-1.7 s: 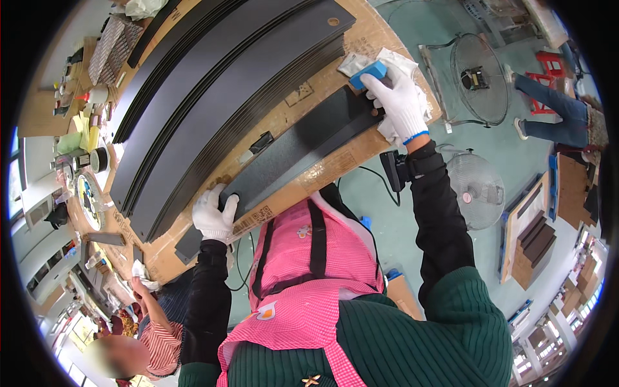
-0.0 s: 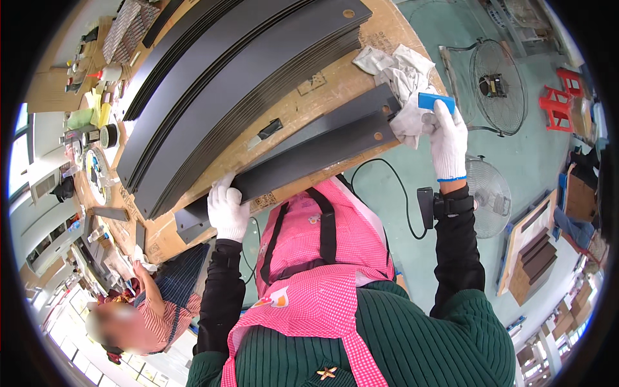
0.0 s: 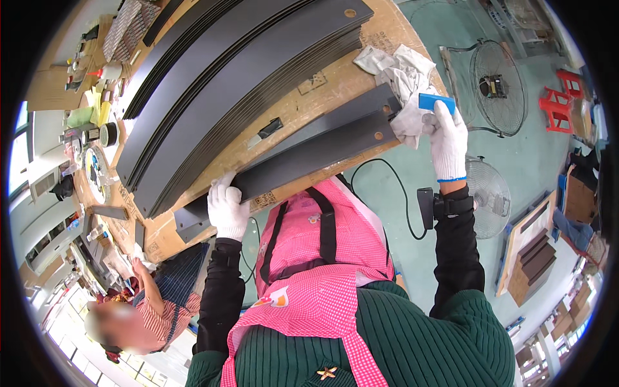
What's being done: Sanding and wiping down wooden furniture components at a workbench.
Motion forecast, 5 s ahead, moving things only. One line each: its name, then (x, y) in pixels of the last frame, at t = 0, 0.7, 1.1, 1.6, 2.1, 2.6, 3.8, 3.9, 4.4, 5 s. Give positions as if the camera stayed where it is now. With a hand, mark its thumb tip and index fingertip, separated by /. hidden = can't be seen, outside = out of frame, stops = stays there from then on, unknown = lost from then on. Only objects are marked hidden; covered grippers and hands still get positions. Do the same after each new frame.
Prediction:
blue sanding block: (436, 103) (444, 89) (453, 87) (472, 126) (462, 115) (438, 90) (377, 69) (377, 75) (407, 135) (198, 205)
long dark wooden slat: (295, 163) (263, 195) (128, 46) (202, 45) (186, 59) (186, 59) hidden hidden hidden hidden
long dark wooden slat: (295, 141) (295, 141) (295, 141) (295, 141) (295, 141) (290, 157) (291, 155) (290, 155) (287, 156) (261, 162)
left hand: (242, 196)/(237, 192) (250, 220)/(216, 192) (117, 119)/(82, 97) (191, 70)/(178, 53) (149, 65)/(144, 75) (260, 194)/(242, 166) (252, 200)/(225, 180) (251, 201)/(225, 180) (249, 200)/(227, 178) (263, 180)/(243, 162)
right hand: (438, 104)/(436, 97) (449, 93)/(441, 87) (464, 95)/(453, 86) (483, 136)/(476, 127) (473, 126)/(463, 113) (450, 93)/(438, 87) (372, 73)/(376, 67) (372, 79)/(377, 74) (403, 138)/(405, 127) (204, 212)/(194, 197)

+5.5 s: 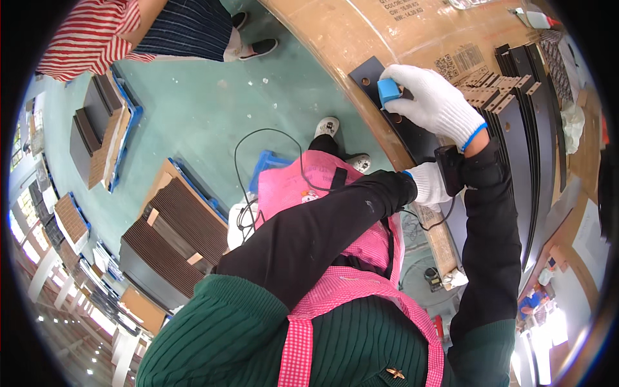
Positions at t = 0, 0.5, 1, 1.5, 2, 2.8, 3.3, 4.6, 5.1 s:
blue sanding block: (389, 92) (404, 64) (430, 54) (463, 268) (468, 280) (450, 257) (448, 280) (489, 344) (478, 325)
long dark wooden slat: (432, 174) (444, 184) (444, 189) (441, 192) (443, 175) (447, 193) (453, 205) (560, 264) (546, 164)
left hand: (441, 204)/(456, 186) (446, 197)/(455, 188) (449, 196)/(456, 186) (445, 205)/(456, 196) (458, 209)/(457, 193) (449, 204)/(455, 177) (433, 179)/(446, 174) (552, 211)/(576, 235) (534, 146)/(548, 140)
right hand: (391, 101)/(388, 82) (403, 80)/(401, 63) (431, 71)/(432, 54) (460, 272)/(463, 260) (468, 290)/(467, 280) (452, 263)/(451, 249) (449, 284)/(450, 276) (484, 351)/(494, 339) (472, 335)/(482, 322)

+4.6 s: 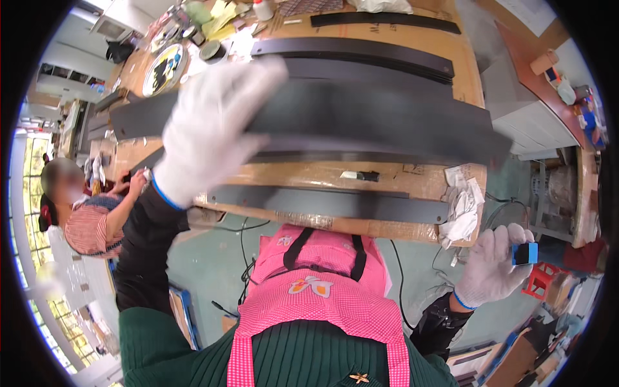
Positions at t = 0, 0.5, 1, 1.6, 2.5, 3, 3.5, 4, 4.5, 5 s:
blue sanding block: (525, 253) (493, 249) (479, 248) (480, 240) (452, 195) (442, 185) (439, 222) (292, 191) (217, 194) (221, 196)
long dark wooden slat: (309, 111) (356, 66) (355, 75) stops
long dark wooden slat: (314, 200) (314, 200) (314, 200) (314, 200) (334, 198) (333, 199) (329, 199) (294, 196) (297, 198) (309, 196)
left hand: (250, 133)/(278, 83) (332, 77)/(343, 51) (333, 89)/(334, 68) (305, 49)/(293, 47) (288, 212)/(290, 181) (284, 213)/(286, 182) (287, 213)/(289, 182) (308, 202)/(304, 179) (306, 191)/(303, 177) (309, 190)/(309, 178)
right hand: (527, 269)/(527, 240) (496, 267)/(499, 239) (485, 260)/(482, 242) (481, 250)/(480, 235) (453, 194)/(454, 192) (439, 184)/(441, 187) (438, 218)/(442, 217) (290, 197)/(293, 179) (221, 198)/(216, 190) (225, 197)/(219, 191)

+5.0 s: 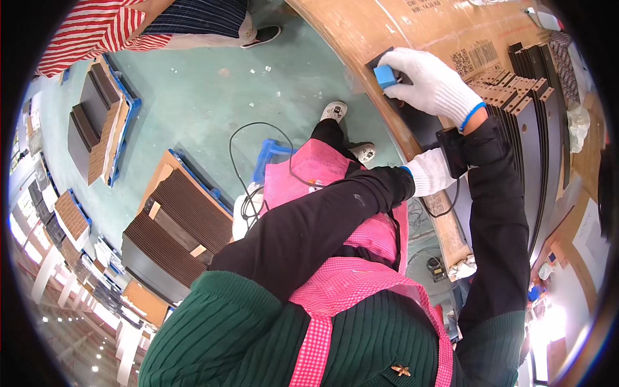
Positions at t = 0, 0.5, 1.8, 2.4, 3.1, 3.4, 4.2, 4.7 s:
blue sanding block: (385, 76) (412, 51) (428, 133) (471, 246) (460, 253) (465, 262) (492, 313) (489, 349)
long dark wooden slat: (445, 172) (446, 170) (431, 168) (448, 164) (449, 176) (438, 167) (463, 200) (580, 192)
left hand: (455, 173)/(461, 163) (453, 174)/(460, 167) (431, 186)/(456, 176) (443, 165)/(453, 154) (452, 177)/(456, 152) (455, 195)/(455, 171) (480, 245)/(486, 241) unknown
right hand: (392, 84)/(387, 67) (409, 67)/(412, 48) (432, 124)/(420, 118) (477, 253)/(474, 234) (462, 261)/(463, 247) (469, 268)/(472, 256) (494, 322)/(500, 305) (489, 355)/(492, 346)

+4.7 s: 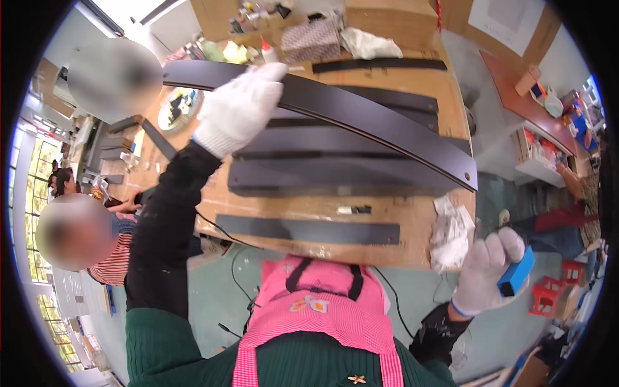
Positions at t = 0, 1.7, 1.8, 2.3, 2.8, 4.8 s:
blue sanding block: (516, 272) (475, 252) (475, 246) (412, 225) (253, 233) (220, 197)
long dark wooden slat: (314, 99) (351, 112) (352, 113) (352, 113) (352, 113) hidden
long dark wooden slat: (308, 231) (308, 231) (308, 231) (308, 231) (284, 225) (289, 226)
left hand: (269, 99)/(274, 86) (332, 111)/(324, 102) (326, 101)/(313, 96) (283, 260)/(278, 249) (287, 232)/(284, 216) (282, 242)/(276, 227)
right hand: (525, 277)/(520, 263) (485, 257)/(478, 241) (487, 250)/(478, 236) (425, 221)/(409, 213) (252, 239)/(255, 228) (221, 205)/(221, 196)

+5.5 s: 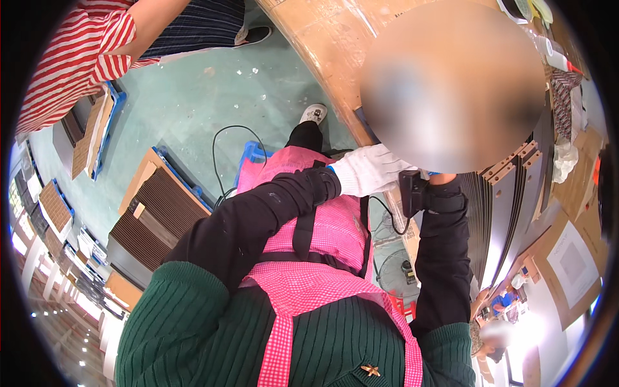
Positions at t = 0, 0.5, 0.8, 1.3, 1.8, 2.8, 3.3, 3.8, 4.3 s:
blue sanding block: (409, 142) (409, 192) (406, 219) (403, 267) (435, 265) (441, 253) (409, 278) (432, 270) (430, 259)
long dark wooden slat: (411, 172) (410, 183) (404, 184) (418, 203) (409, 211) (407, 211) (402, 217) (419, 208) (418, 207)
left hand: (389, 185)/(405, 169) (388, 184)/(412, 165) (397, 193)/(416, 178) (386, 211)/(425, 196) (377, 201)/(415, 193) (378, 196)/(414, 188) (376, 200)/(409, 198) (406, 190)/(425, 178) (405, 189)/(424, 176)
right hand: (385, 91)/(391, 79) (421, 116)/(430, 103) (404, 222)/(406, 210) (403, 270)/(405, 261) (436, 266)/(437, 262) (440, 253)/(440, 250) (410, 278)/(411, 275) (432, 270)/(433, 267) (429, 259)/(431, 257)

